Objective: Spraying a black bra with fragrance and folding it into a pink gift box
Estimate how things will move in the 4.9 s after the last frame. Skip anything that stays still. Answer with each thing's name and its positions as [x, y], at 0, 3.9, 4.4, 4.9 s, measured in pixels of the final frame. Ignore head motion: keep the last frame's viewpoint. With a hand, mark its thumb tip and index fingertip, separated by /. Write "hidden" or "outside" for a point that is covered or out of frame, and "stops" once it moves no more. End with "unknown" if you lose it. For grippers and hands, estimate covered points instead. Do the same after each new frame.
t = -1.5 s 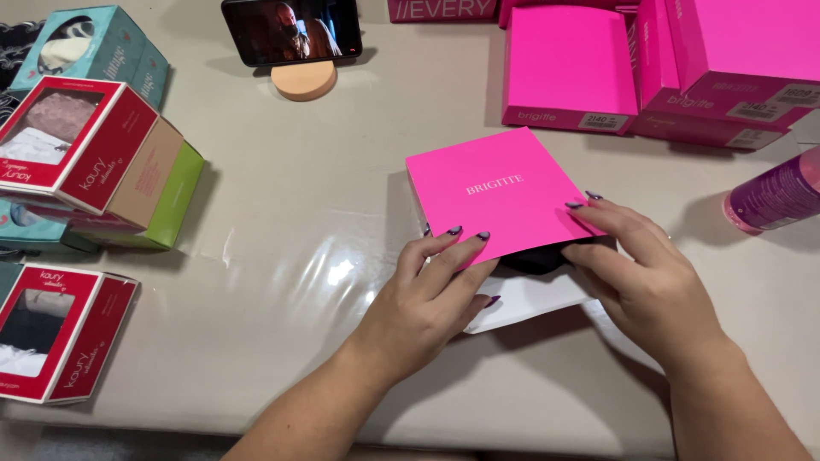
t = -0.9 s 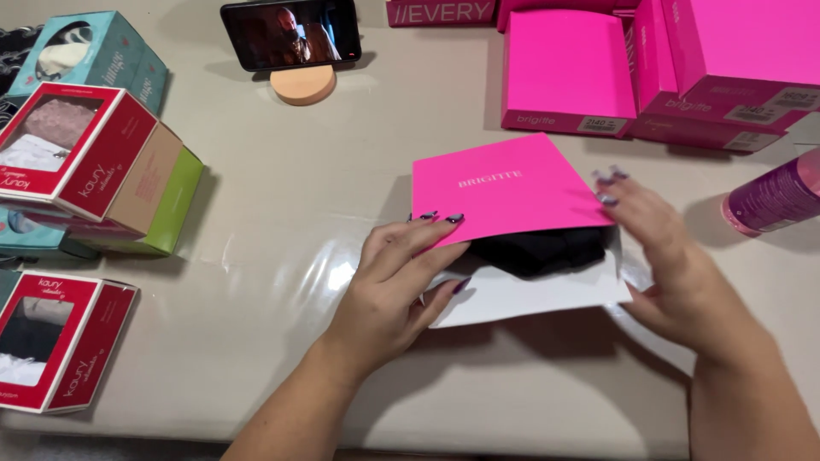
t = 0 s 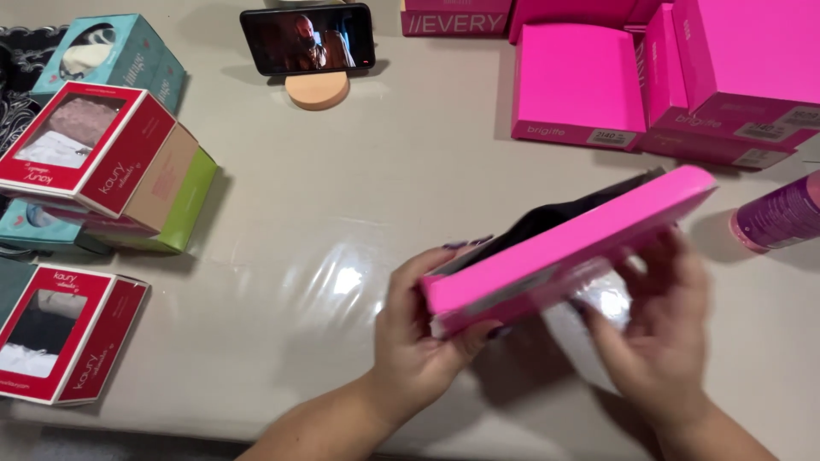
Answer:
hot pink Brigitte box labeled 1708: [564, 250] hidden hidden [612, 224]
black bra: [551, 218] hidden hidden [647, 181]
left hand: [487, 328]/[447, 252] [490, 291]/[484, 221] [465, 241]/[428, 177] [443, 207]/[435, 150]

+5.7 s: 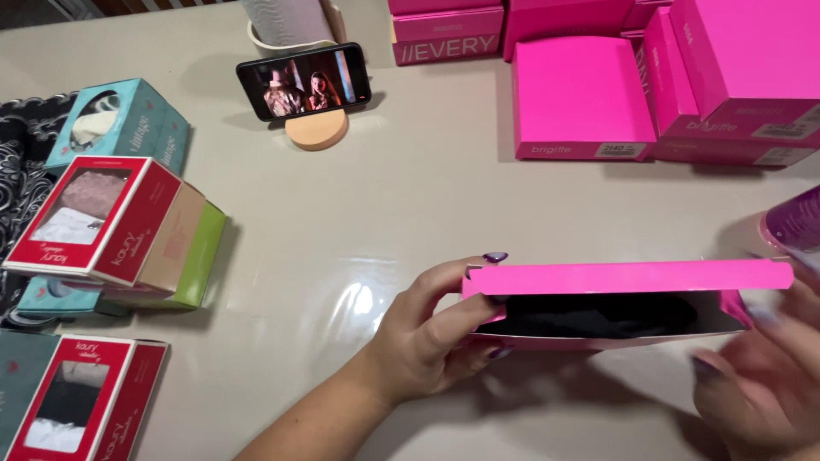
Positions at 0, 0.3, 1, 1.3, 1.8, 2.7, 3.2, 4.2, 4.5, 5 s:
hot pink Brigitte box labeled 1708: [621, 301] [619, 290] [599, 281] [602, 280] [601, 274] [604, 284] [608, 288] [599, 280] [589, 277] [590, 295]
black bra: [596, 314] [591, 306] [551, 312] [530, 315] [528, 306] [565, 301] [543, 313] [585, 286] [571, 280] hidden
left hand: [494, 339]/[493, 302] [496, 331]/[495, 303] [495, 332]/[493, 312] [499, 345]/[494, 306] [522, 342]/[495, 294] [523, 348]/[492, 299] [520, 349]/[495, 294] [497, 325]/[486, 285] [494, 323]/[480, 287] [502, 332]/[469, 288]
right hand: [722, 341]/[748, 326] [575, 408]/[538, 384] [606, 348]/[541, 315] [592, 395]/[548, 320] [561, 354]/[538, 299] [636, 317]/[617, 305] [593, 341]/[572, 308] [745, 319]/[723, 246] [705, 297]/[689, 269] [729, 292]/[717, 270]

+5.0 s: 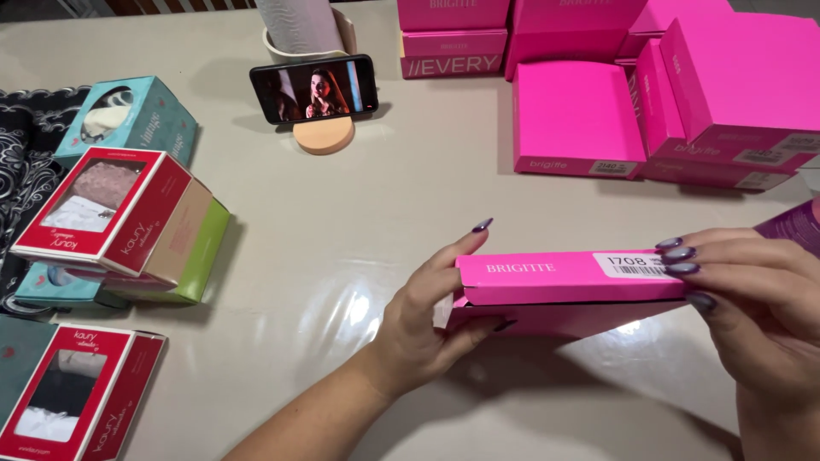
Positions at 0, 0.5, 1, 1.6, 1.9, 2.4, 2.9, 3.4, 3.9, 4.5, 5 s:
hot pink Brigitte box labeled 1708: [577, 288] [566, 288] [580, 288] [570, 288] [572, 290] [557, 287] [556, 276] [568, 263] [542, 250] outside [798, 33]
left hand: [495, 320]/[468, 275] [477, 309]/[485, 287] [474, 312]/[508, 308] [479, 306]/[497, 287] [480, 307]/[498, 292] [480, 303]/[488, 280] [477, 311]/[433, 223] [509, 343]/[512, 323] [533, 335]/[517, 311] [507, 314]/[501, 281] [508, 318]/[505, 282]
right hand: [701, 290]/[691, 271] [683, 311]/[674, 290] [659, 326]/[700, 265] [651, 330]/[681, 291] [646, 328]/[668, 298] [639, 324]/[656, 294] [632, 307]/[642, 286] [638, 389]/[597, 334] [626, 354]/[606, 315] outside outside/[806, 94]

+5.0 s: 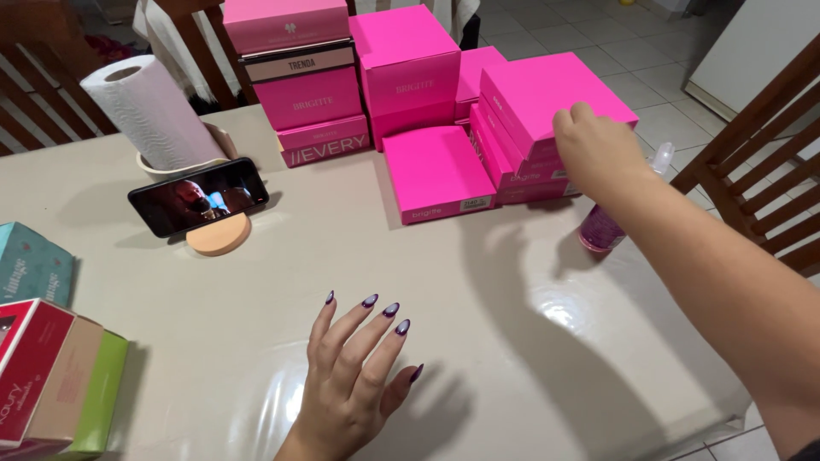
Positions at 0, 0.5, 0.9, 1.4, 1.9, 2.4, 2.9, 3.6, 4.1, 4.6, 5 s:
left hand: [415, 364]/[401, 335] [414, 360]/[404, 329] [413, 359]/[402, 326] [410, 357]/[400, 322] [412, 358]/[404, 323] [416, 366]/[409, 329] [418, 363]/[411, 329] [419, 364]/[414, 330] stops
right hand: [588, 151]/[573, 137] [663, 176]/[649, 156] [730, 110]/[642, 119] [613, 128]/[595, 94] [671, 46]/[669, 36] [497, 99]/[503, 76] stops

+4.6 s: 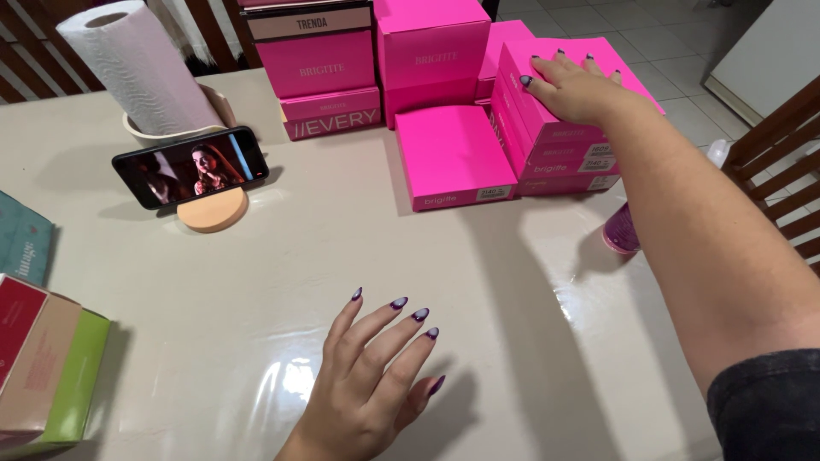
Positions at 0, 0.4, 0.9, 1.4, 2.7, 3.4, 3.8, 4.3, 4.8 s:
left hand: [435, 377]/[430, 342] [437, 376]/[431, 340] [434, 379]/[430, 343] [438, 380]/[431, 344] [493, 202]/[504, 190] [531, 162]/[521, 150] [532, 161]/[524, 149] [529, 163]/[525, 154] [533, 170]/[522, 147]
right hand: [526, 79]/[534, 57] [525, 78]/[533, 56] [528, 71]/[543, 65] [558, 164]/[544, 85] outside [620, 156]/[623, 135] [619, 155]/[621, 138] [626, 151]/[623, 142] [630, 152]/[628, 138]

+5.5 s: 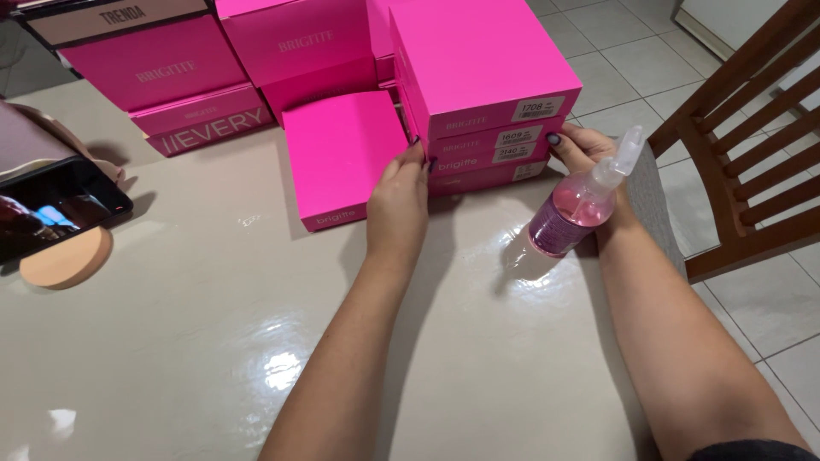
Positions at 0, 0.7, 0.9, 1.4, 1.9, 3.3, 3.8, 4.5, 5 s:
light pink Marcela Koury box: outside outside outside outside outside [400, 226] [288, 323] [299, 336] [278, 343]
left hand: [427, 166]/[425, 153] [428, 168]/[431, 163] [430, 164]/[425, 150] [294, 354]/[297, 343] [235, 392]/[218, 404] [124, 438]/[19, 355] [155, 451]/[135, 402] [211, 438]/[193, 402] [206, 452]/[178, 436]
right hand: [547, 136]/[545, 123] [545, 134]/[546, 113] [565, 126]/[559, 112] [704, 102]/[675, 103] [317, 169]/[300, 128] [422, 278]/[425, 278] [385, 317]/[371, 296] [361, 323]/[354, 291] [348, 367]/[340, 323]

